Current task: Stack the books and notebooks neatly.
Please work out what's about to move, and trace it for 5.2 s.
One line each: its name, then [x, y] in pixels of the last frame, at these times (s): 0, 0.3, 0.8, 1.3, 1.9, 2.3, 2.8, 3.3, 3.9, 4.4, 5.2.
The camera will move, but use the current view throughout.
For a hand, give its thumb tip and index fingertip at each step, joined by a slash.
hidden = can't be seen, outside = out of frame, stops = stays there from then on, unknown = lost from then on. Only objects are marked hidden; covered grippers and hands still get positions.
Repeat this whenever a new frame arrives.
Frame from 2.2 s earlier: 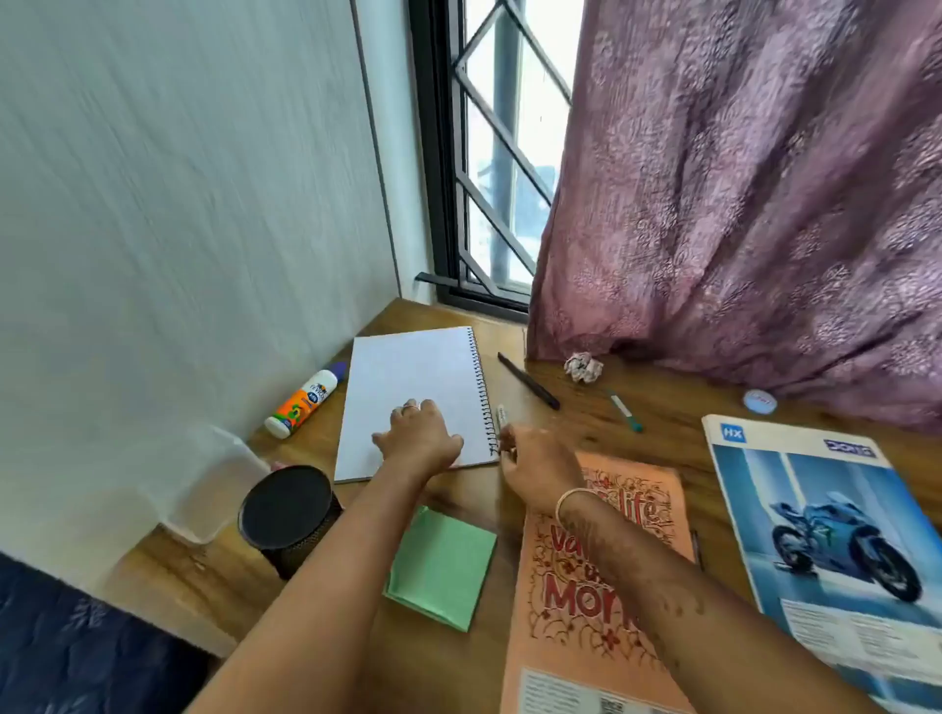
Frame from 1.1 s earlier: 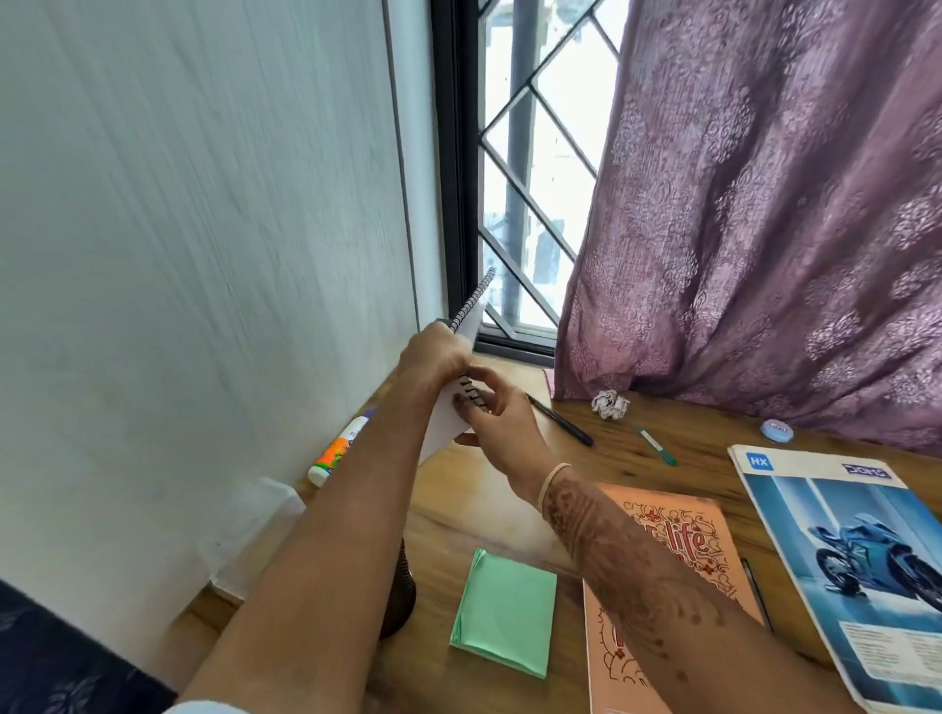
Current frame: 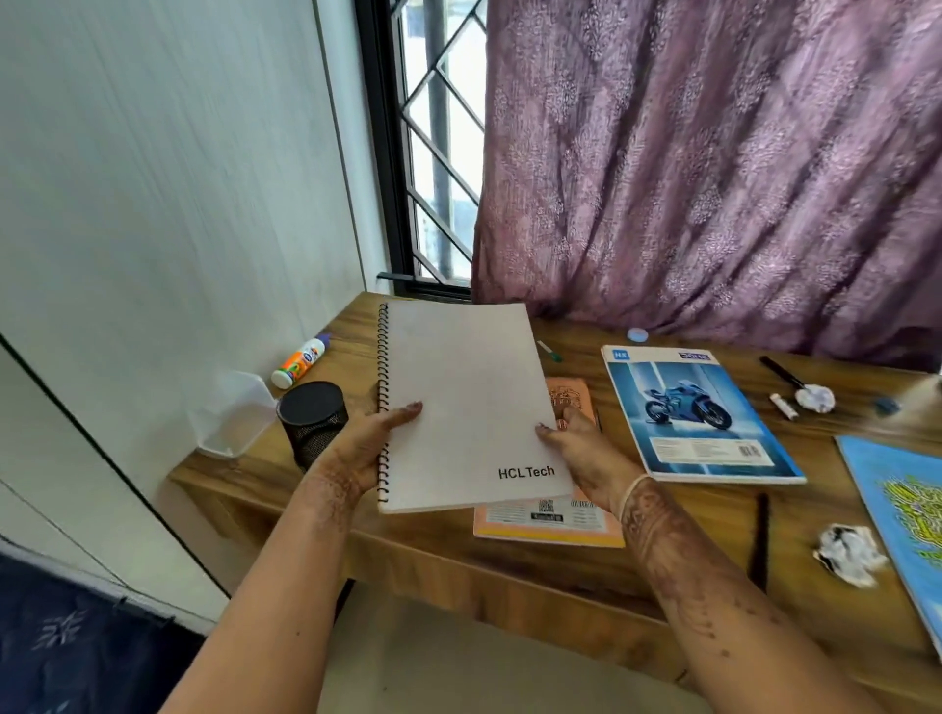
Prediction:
white spiral notebook: [465, 405] [454, 443] [428, 467] [442, 468] [434, 407] [450, 407] [503, 394] [542, 395] [537, 377] [552, 367] [616, 330]
orange notebook with sunset car cover: [567, 456] [567, 456] [551, 442] [555, 422] [525, 416] [556, 434] [602, 445] [620, 430] [605, 419] [617, 413] [739, 460]
blue motorcycle notebook: [689, 409] [689, 409] [689, 409] [689, 409] [689, 409] [689, 409] [689, 409] [689, 409] [710, 416] [716, 398] [717, 366]
left hand: [423, 409]/[414, 381] [406, 452]/[398, 417] [378, 471]/[378, 436] [390, 473]/[391, 437] [455, 437]/[452, 395] [475, 442]/[476, 401] [510, 403]/[521, 399] [574, 423]/[565, 407] [564, 409]/[559, 399] [577, 394]/[572, 381] [646, 376]/[638, 354]
right hand: [536, 426]/[536, 418] [555, 460]/[584, 462] [520, 502]/[596, 487] [561, 450]/[587, 444] [441, 418]/[443, 393] [441, 446]/[465, 436] [626, 437]/[639, 439] [689, 401]/[698, 434] [717, 449]/[789, 460] [758, 419]/[769, 422] [643, 355]/[648, 346]

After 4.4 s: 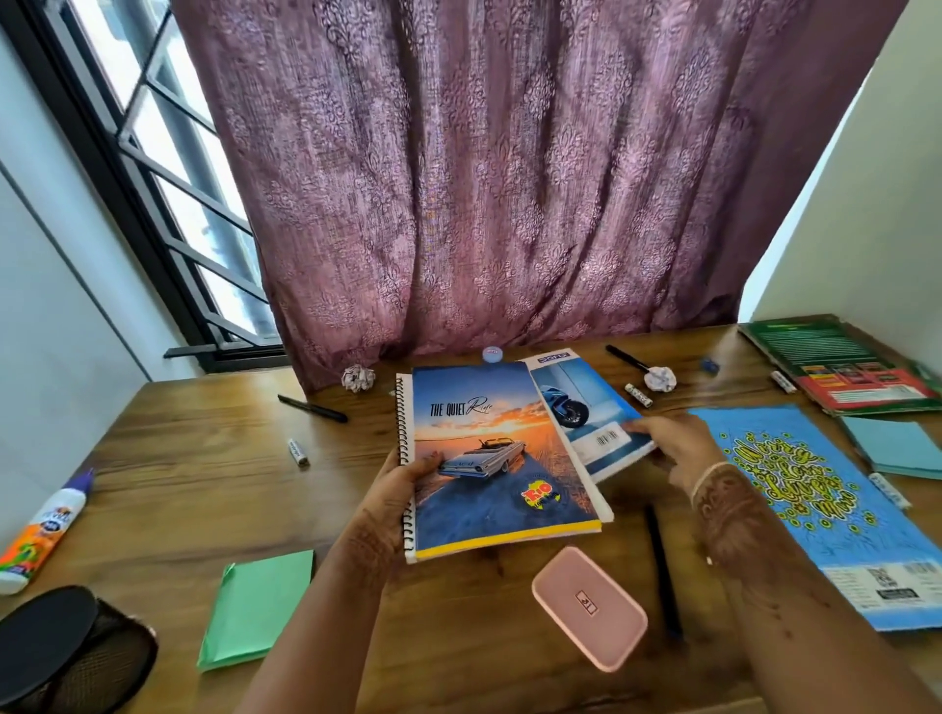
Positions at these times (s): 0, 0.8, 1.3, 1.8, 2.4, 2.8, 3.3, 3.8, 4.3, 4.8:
white spiral notebook: [406, 437] [464, 378] [495, 389] [598, 377] [622, 424] [623, 460] [600, 464] [655, 443] [660, 431] [667, 403]
orange notebook with sunset car cover: [493, 456] [619, 475] [593, 517] [661, 569] [718, 588] [740, 634] [724, 632] [728, 610] [796, 615] [782, 579]
blue motorcycle notebook: [581, 412] [573, 391] [600, 413] [690, 453] [683, 463] [664, 492] [653, 485] [868, 560] [840, 446] [823, 438]
blue Alpine skiing notebook: [817, 501] [817, 501] [817, 501] [817, 501] [858, 509] [858, 509] [894, 468] [830, 490] [782, 477] [763, 452]
left hand: [443, 462]/[435, 443] [509, 422]/[496, 394] [520, 428]/[519, 410] [617, 404]/[645, 434] [671, 472]/[651, 467] [679, 513]/[652, 503] [660, 518]/[628, 510] [721, 495]/[701, 482] [730, 494]/[701, 474] [740, 460]/[701, 443]
right hand: [624, 433]/[635, 436] [498, 418]/[501, 401] [670, 400]/[704, 402] [749, 453]/[772, 454] [876, 566]/outside [885, 580]/[941, 561] outside [787, 549]/[741, 483] [887, 511]/[906, 518] [853, 480]/[856, 472]

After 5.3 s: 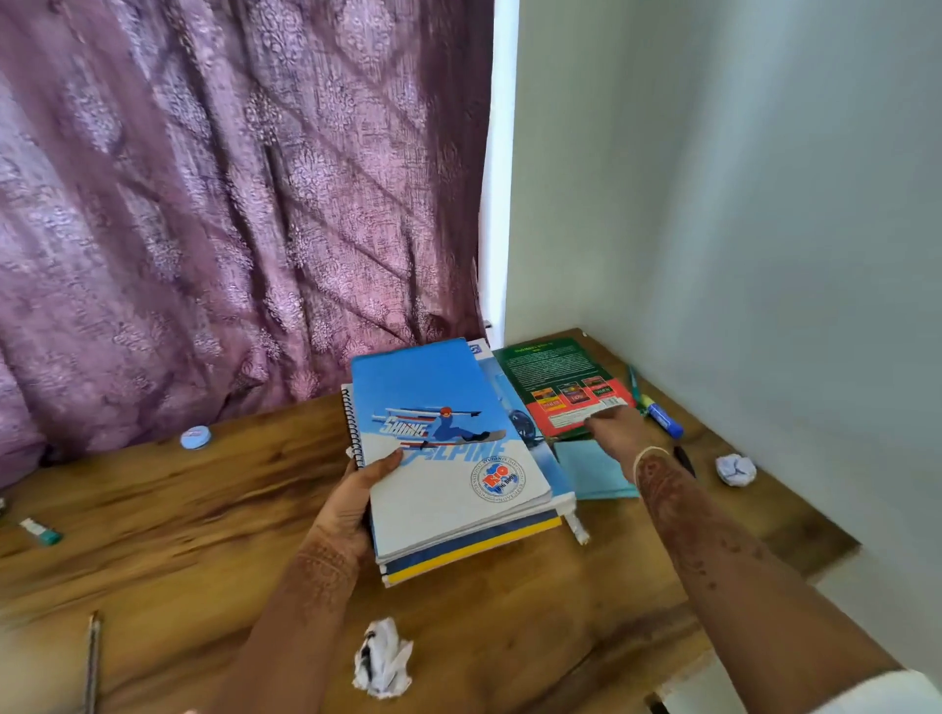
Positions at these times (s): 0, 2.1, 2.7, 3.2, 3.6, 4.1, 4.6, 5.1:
white spiral notebook: [350, 424] [377, 413] [365, 407] [329, 460] [306, 550] [409, 598] [396, 610] [380, 586]
orange notebook with sunset car cover: [474, 546] [483, 519] [503, 497] [557, 541] [497, 704] outside outside outside
blue motorcycle notebook: [518, 420] [517, 410] [525, 400] [564, 508] [504, 642] outside outside [531, 698]
blue Alpine skiing notebook: [442, 442] [455, 422] [455, 418] [346, 393] [348, 439] [460, 485] [435, 501] [424, 488]
green and red Book of Why: [562, 384] [565, 374] [530, 308] [452, 462] [455, 541] [552, 615] [525, 616] [503, 597]
left hand: [409, 462]/[403, 452] [432, 433]/[427, 437] [434, 431]/[418, 428] [381, 508]/[379, 479] [369, 589]/[372, 561] [468, 623]/[455, 612] [457, 652]/[438, 635] [458, 649]/[428, 603]
right hand: [587, 421]/[583, 425] [583, 388]/[598, 375] [535, 270]/[536, 269] [369, 509]/[368, 500] [526, 512]/[555, 507] [602, 600]/[615, 623] [566, 581]/[578, 592] [552, 567]/[569, 565]

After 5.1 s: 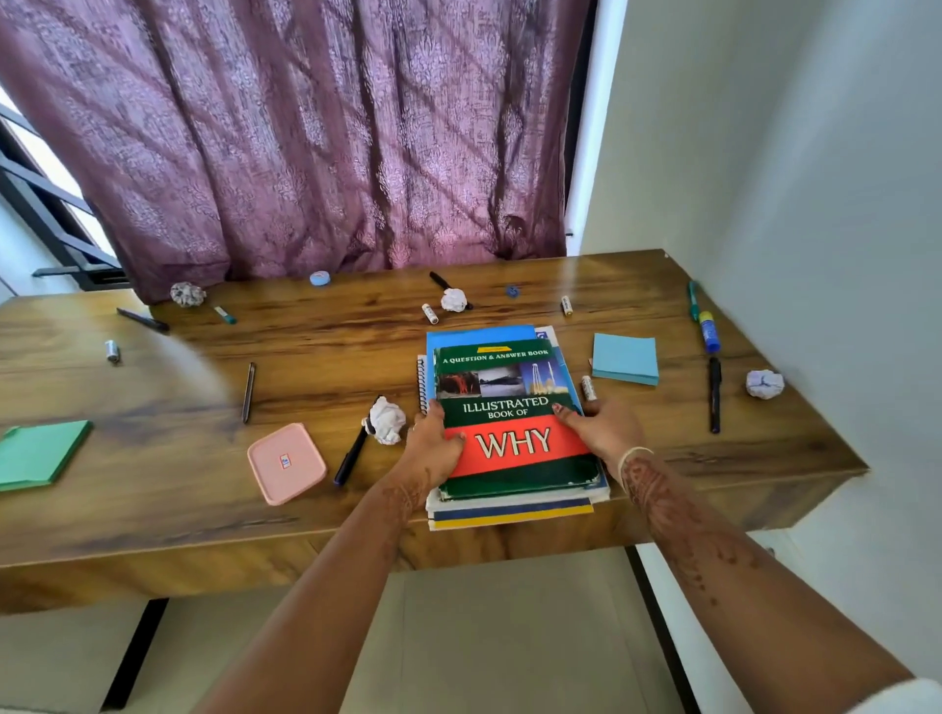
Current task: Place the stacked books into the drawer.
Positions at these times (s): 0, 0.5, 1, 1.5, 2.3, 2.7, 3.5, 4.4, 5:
white spiral notebook: [422, 386] [425, 426] stops
blue motorcycle notebook: [518, 502] [585, 436] [585, 436] [585, 436] [585, 436] [585, 436] [585, 436] [585, 436] hidden
wooden desk drawer: [552, 533] [552, 533] [552, 533] [552, 533] [574, 554] [570, 589] [581, 647] [593, 656] [578, 654]
left hand: [465, 434]/[453, 407] [565, 529]/[565, 515] [509, 606]/[533, 560] [492, 602]/[511, 547] [488, 629]/[515, 559] [498, 678]/[545, 616] outside/[561, 706] outside [504, 599]/[487, 534]
right hand: [551, 404]/[570, 415] [674, 513]/[671, 515] [606, 529]/[583, 520] [606, 531]/[583, 520] [625, 578]/[601, 566] [650, 653]/[627, 650] outside/[616, 711] outside [584, 565]/[590, 516]

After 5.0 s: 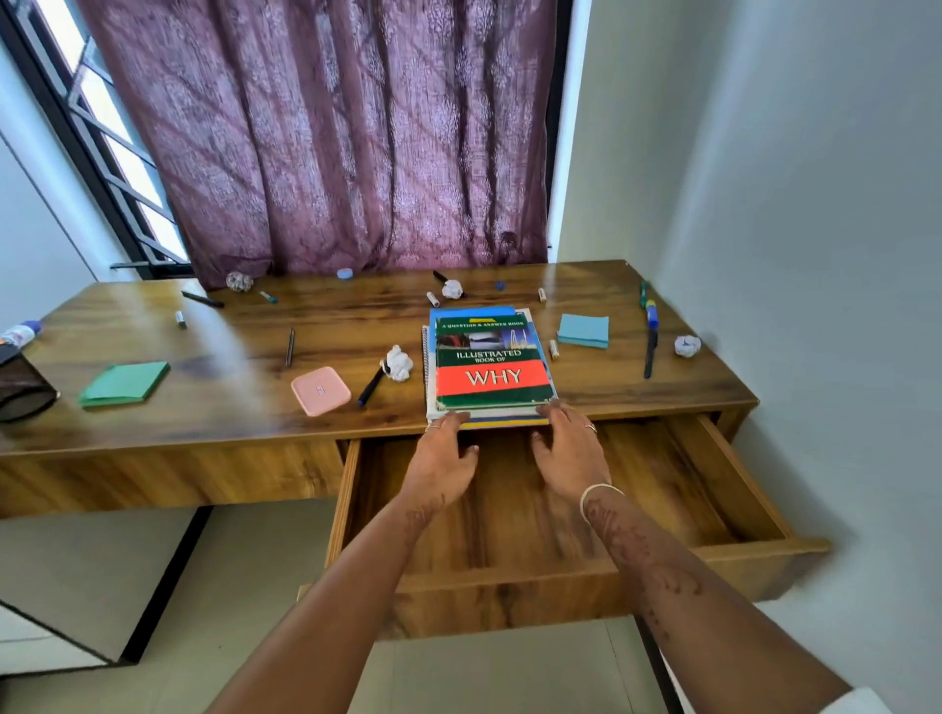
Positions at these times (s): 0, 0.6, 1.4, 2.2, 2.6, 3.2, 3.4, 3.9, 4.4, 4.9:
white spiral notebook: [427, 368] [424, 347] [423, 331] hidden hidden hidden hidden [547, 462] [558, 456] [561, 460]
orange notebook with sunset car cover: [497, 423] [488, 426] [494, 421] [551, 583] [572, 603] [571, 539] [585, 538] [637, 557] [642, 562] hidden
blue motorcycle notebook: hidden hidden hidden [663, 569] [687, 582] [653, 519] [661, 523] hidden hidden hidden
blue Alpine skiing notebook: [468, 312] [468, 311] [453, 295] [468, 423] [481, 473] [491, 467] [505, 467] [551, 466] [562, 461] [568, 474]
green and red Book of Why: [490, 362] [485, 360] [489, 350] [557, 465] [573, 502] [563, 467] [578, 469] [620, 478] [632, 480] [641, 484]
left hand: [477, 446]/[467, 409] [464, 380]/[446, 381] [464, 365]/[441, 355] [505, 501]/[485, 492] [527, 545]/[519, 544] [534, 483]/[525, 493] [550, 476]/[534, 483] [594, 509]/[580, 506] [617, 525]/[573, 494] [615, 531]/[579, 497]
right hand: [534, 433]/[541, 406] [505, 380]/[533, 384] [511, 380]/[532, 379] [631, 502]/[594, 472] [639, 504]/[623, 513] [620, 474]/[610, 486] [616, 469]/[621, 485] [655, 480]/[676, 467] [671, 508]/[686, 495] [622, 527]/[641, 468]

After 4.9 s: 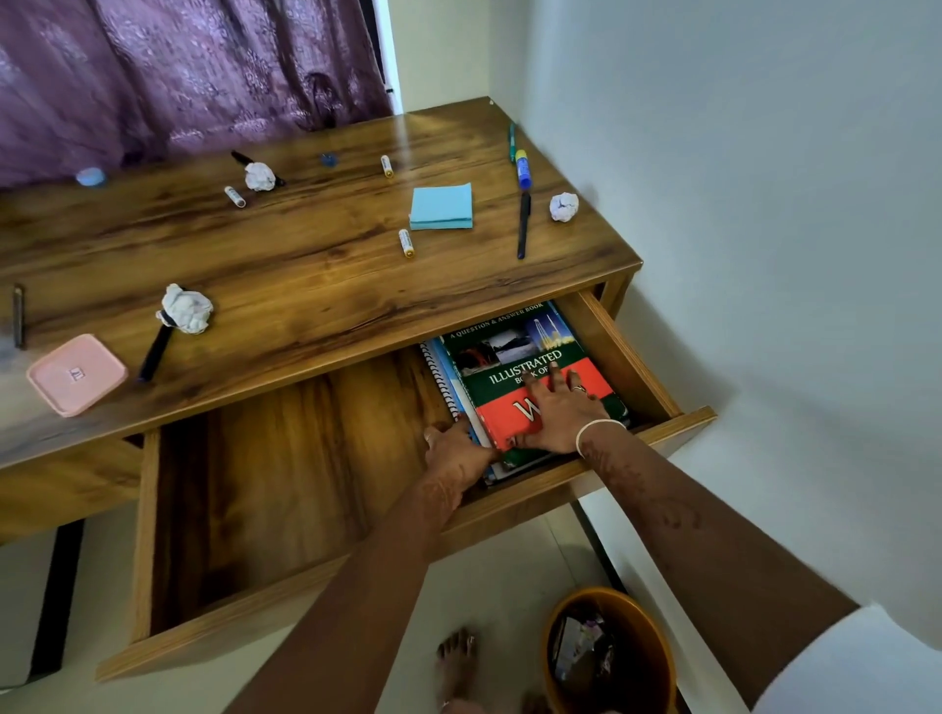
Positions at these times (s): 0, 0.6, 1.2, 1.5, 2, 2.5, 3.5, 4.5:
left hand: [505, 450]/[466, 417] [471, 432]/[451, 406] [473, 437]/[473, 414] [485, 439]/[483, 409] [500, 439]/[489, 422] [486, 417]/[468, 394] [466, 421]/[456, 411] [478, 428]/[468, 407]
right hand: [512, 443]/[527, 369] [495, 426]/[534, 366] [486, 431]/[531, 362] [498, 431]/[536, 364] [505, 431]/[548, 368] [496, 455]/[533, 372] stops

